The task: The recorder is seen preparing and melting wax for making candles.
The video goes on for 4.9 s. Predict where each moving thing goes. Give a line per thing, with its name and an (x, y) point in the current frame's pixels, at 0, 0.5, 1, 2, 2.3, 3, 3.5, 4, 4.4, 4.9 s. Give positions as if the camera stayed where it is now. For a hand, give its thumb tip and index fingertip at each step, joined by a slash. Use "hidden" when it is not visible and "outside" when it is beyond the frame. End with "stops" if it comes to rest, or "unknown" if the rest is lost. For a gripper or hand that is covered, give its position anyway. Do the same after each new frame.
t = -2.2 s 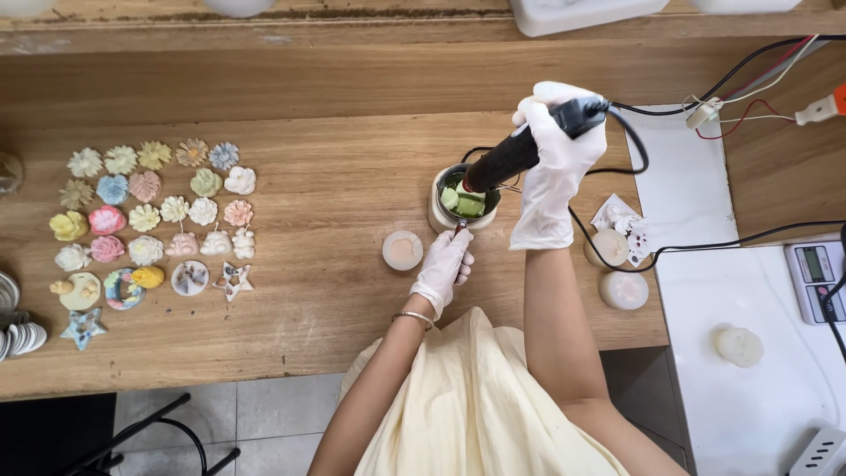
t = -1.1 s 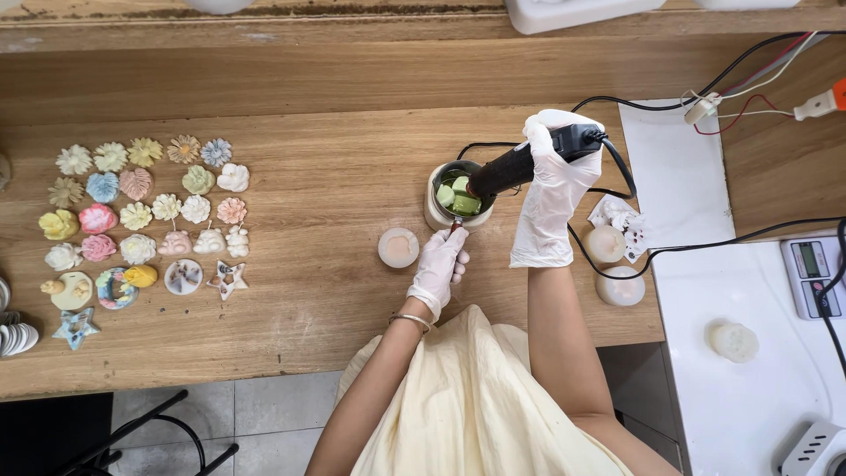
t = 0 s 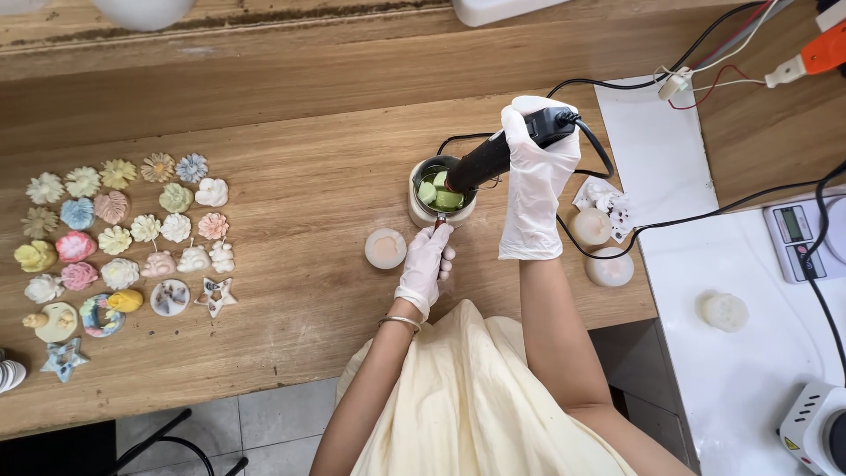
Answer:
black heat gun with red nozzle: (508, 147) (507, 155) (502, 152) (504, 152) (505, 160) (505, 178) (504, 186) (518, 202) (516, 218) (511, 223)
right hand: (510, 111)/(528, 107) (502, 118)/(521, 113) (502, 119)/(517, 113) (503, 122)/(522, 117) (500, 139)/(522, 129) (507, 160)/(525, 149) (518, 170)/(532, 159) (550, 188)/(556, 178) (546, 217)/(554, 201) (530, 231)/(544, 211)

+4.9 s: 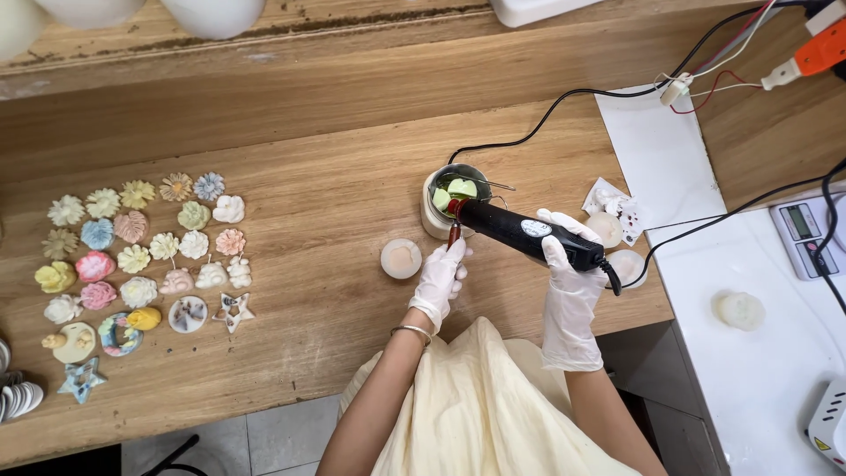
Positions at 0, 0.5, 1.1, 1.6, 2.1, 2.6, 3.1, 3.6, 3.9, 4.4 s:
black heat gun with red nozzle: (526, 233) (526, 233) (528, 232) (525, 230) (528, 232) (549, 226) stops
right hand: (546, 239)/(558, 220) (543, 242)/(558, 220) (542, 241)/(555, 220) (541, 242)/(559, 223) (546, 242)/(562, 225) (564, 236)/(577, 214) (560, 236)/(573, 214) (556, 236)/(571, 214) stops

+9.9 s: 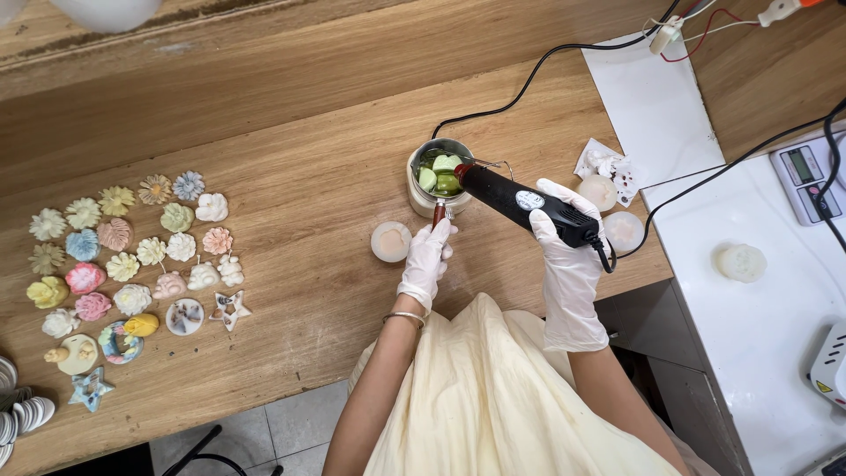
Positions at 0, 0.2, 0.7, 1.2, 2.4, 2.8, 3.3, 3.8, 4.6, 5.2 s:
black heat gun with red nozzle: (525, 204) (524, 205) (530, 205) (534, 202) (550, 200) (541, 208) (536, 213) (524, 218) stops

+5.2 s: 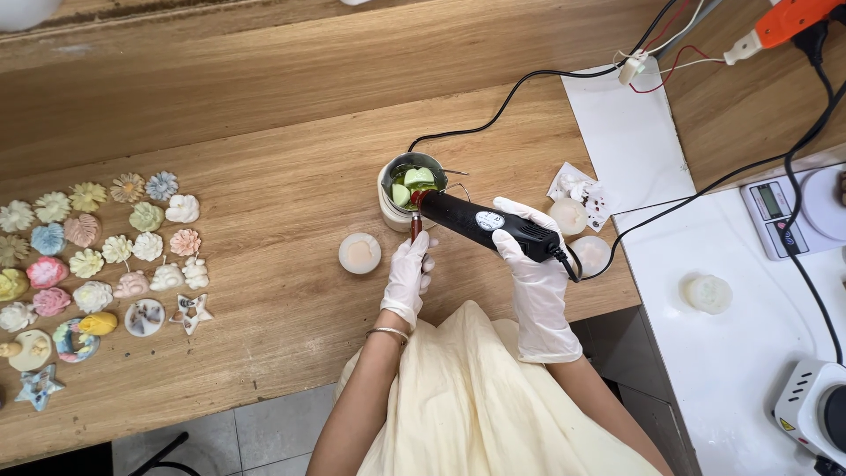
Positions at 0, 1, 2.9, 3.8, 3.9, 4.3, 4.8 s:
black heat gun with red nozzle: (486, 225) (557, 215) (712, 197) (685, 208) stops
thin metal stirring spoon: (447, 171) (447, 171) (447, 171) (447, 171) (447, 171) (440, 175) (451, 191)
left hand: (423, 232)/(434, 244) (417, 232)/(429, 243) (476, 255)/(441, 233) (429, 256)/(402, 236) (437, 255)/(402, 234) (437, 245)/(440, 256) (437, 244)/(444, 254)
right hand: (495, 234)/(514, 209) (636, 237)/(614, 221) (729, 243)/(689, 228) (477, 196)/(492, 157) (462, 183)/(467, 159) (438, 168)/(434, 167) (465, 162)/(460, 175)

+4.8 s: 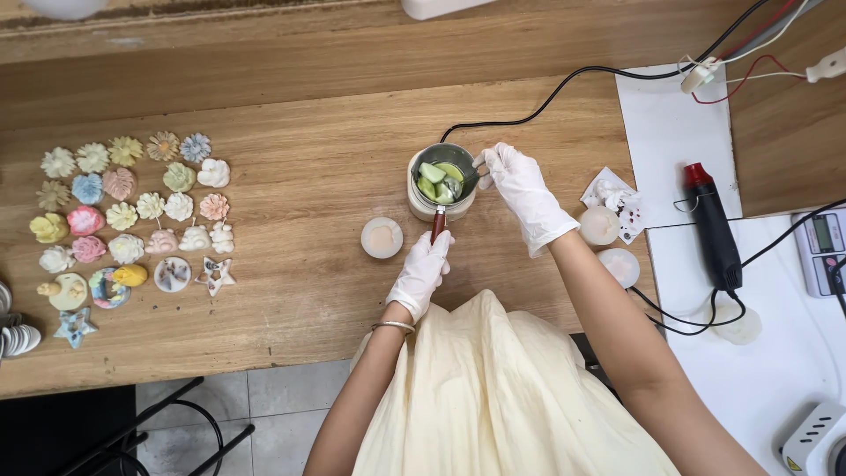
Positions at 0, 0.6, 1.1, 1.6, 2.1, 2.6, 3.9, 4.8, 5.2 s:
thin metal stirring spoon: (468, 180) (477, 173) (458, 173) (447, 172) (448, 169) (452, 172) (446, 154) (476, 164) (459, 166)
right hand: (485, 153)/(479, 165) (491, 152)/(491, 164) (470, 163)/(468, 164) (464, 184)/(453, 172) (471, 168)/(460, 159) (470, 177)/(467, 168) (471, 160)/(464, 156) (495, 142)/(487, 158) (472, 164)/(465, 160)

